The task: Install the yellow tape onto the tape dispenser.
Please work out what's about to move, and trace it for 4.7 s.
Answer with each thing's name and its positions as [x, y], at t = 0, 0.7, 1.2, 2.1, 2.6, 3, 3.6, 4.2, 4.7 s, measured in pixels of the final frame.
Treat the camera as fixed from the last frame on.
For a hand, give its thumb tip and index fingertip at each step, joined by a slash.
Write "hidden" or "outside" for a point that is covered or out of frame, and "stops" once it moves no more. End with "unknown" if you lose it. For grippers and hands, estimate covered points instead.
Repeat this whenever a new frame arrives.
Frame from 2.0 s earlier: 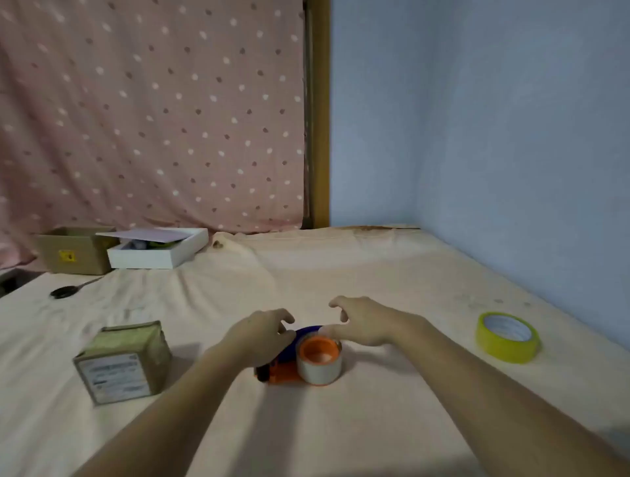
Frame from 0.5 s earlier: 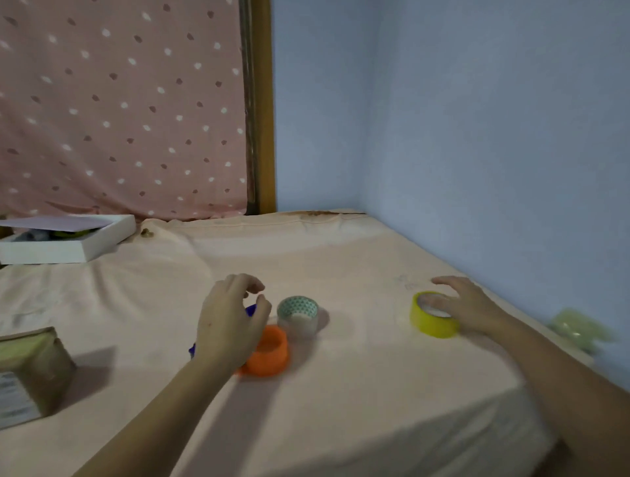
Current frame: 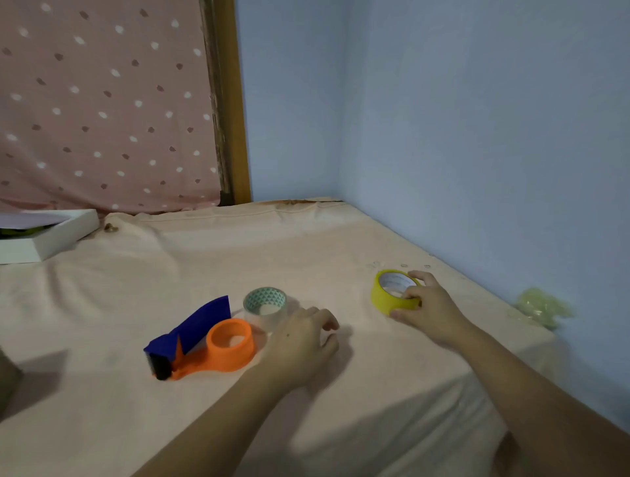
yellow tape roll: [396, 293] [222, 323] [212, 346] [209, 348] [210, 349] [204, 362] [211, 360] stops
left hand: [333, 330]/[336, 320] [158, 367]/[158, 343] [157, 362]/[151, 347] [206, 367]/[205, 364] [158, 374]/[153, 384] [165, 367]/[155, 382] [160, 393]/[150, 374] [159, 375]/[157, 370] [167, 367]/[154, 338]
right hand: [392, 317]/[401, 310] [228, 354]/[238, 337] [219, 376]/[229, 298] [200, 371]/[207, 332] [218, 375]/[225, 349] [158, 378]/[182, 361] [184, 360]/[192, 357] [175, 359]/[180, 358] [170, 365]/[180, 356]

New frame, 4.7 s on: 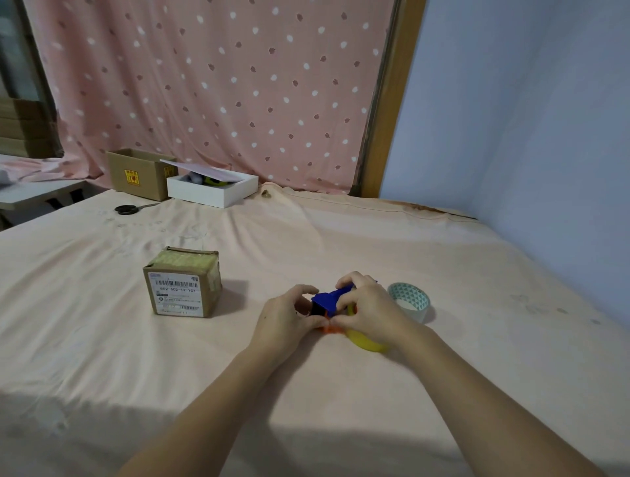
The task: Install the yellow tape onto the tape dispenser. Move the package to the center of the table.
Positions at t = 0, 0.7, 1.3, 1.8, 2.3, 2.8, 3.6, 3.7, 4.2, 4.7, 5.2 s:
yellow tape roll: [369, 329] [370, 327] [368, 328] [368, 326] [372, 322] [385, 321] [383, 313] stops
blue and orange tape dispenser: [341, 309] [338, 309] [339, 308] [342, 310] [345, 309] [360, 306] [358, 302] [357, 302] [365, 299] [365, 299] [359, 301]
small cardboard package with white label: [183, 282] [183, 282] [183, 282] [183, 282] [183, 282] [183, 282] [183, 282] [183, 282] [227, 295] [311, 328] [305, 338]
left hand: [329, 321]/[320, 294] [317, 316]/[326, 300] [326, 321]/[327, 294] [310, 313]/[321, 296] [307, 309]/[309, 310] [305, 297]/[303, 299] [282, 296]/[290, 287] [272, 264]/[274, 254] [220, 301]/[231, 259] [309, 340]/[307, 287] [310, 253]/[316, 275]
right hand: [327, 321]/[334, 317] [331, 336]/[336, 315] [330, 316]/[322, 292] [347, 340]/[333, 287] [358, 337]/[343, 280] [387, 344]/[362, 286] [391, 345]/[359, 272] [384, 342]/[357, 269] [270, 317]/[272, 263] [322, 366]/[334, 287] [374, 302]/[368, 280]

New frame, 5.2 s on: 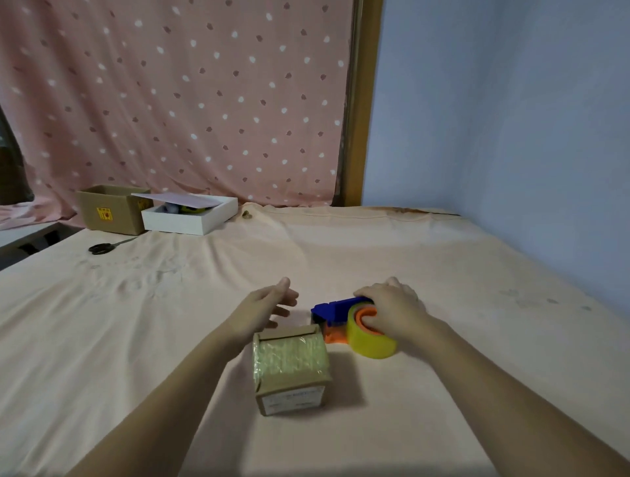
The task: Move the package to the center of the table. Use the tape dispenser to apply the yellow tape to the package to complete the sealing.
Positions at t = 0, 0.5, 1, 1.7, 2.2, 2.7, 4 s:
yellow tape roll: [372, 330] [371, 303] [371, 268] [371, 281] [376, 294] [377, 298] [380, 308]
blue and orange tape dispenser: [346, 320] [349, 284] [348, 253] [339, 264] [342, 281] [343, 288] [347, 299]
small cardboard package with white label: [291, 369] [297, 362] [320, 353] stops
left hand: [286, 278]/[297, 298] [287, 333]/[289, 323] [287, 277]/[290, 290] [272, 286]/[278, 287] [273, 302]/[273, 308] [283, 322]/[281, 325] [287, 324]/[285, 338]
right hand: [362, 318]/[353, 295] [367, 282]/[366, 276] [362, 247]/[362, 228] [367, 266]/[349, 235] [377, 271]/[338, 249] [371, 275]/[333, 260] [378, 291]/[336, 271]

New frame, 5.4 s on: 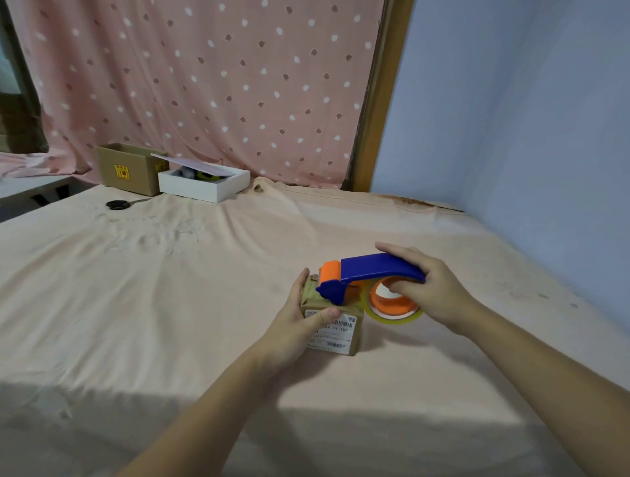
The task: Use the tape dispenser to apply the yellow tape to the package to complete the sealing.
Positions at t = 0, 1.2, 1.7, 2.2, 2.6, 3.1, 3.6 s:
yellow tape roll: [393, 299] [461, 310] [439, 293] [429, 301] [425, 306] stops
blue and orange tape dispenser: [368, 277] [432, 294] [412, 282] [402, 295] [407, 288] [411, 294] [411, 294]
small cardboard package with white label: [332, 317] [332, 314] [333, 315] [332, 313] [332, 312] [336, 312] [337, 304]
left hand: [339, 312]/[306, 267] [337, 310]/[314, 272] [339, 313]/[313, 272] [335, 310]/[312, 272] [337, 311]/[304, 268] [341, 307]/[341, 302] [340, 299]/[332, 304]
right hand: [388, 284]/[377, 245] [460, 284]/[440, 269] [411, 268]/[399, 260] [399, 293]/[391, 284] [418, 278]/[417, 262] [377, 299]/[381, 270] [346, 306]/[351, 299]

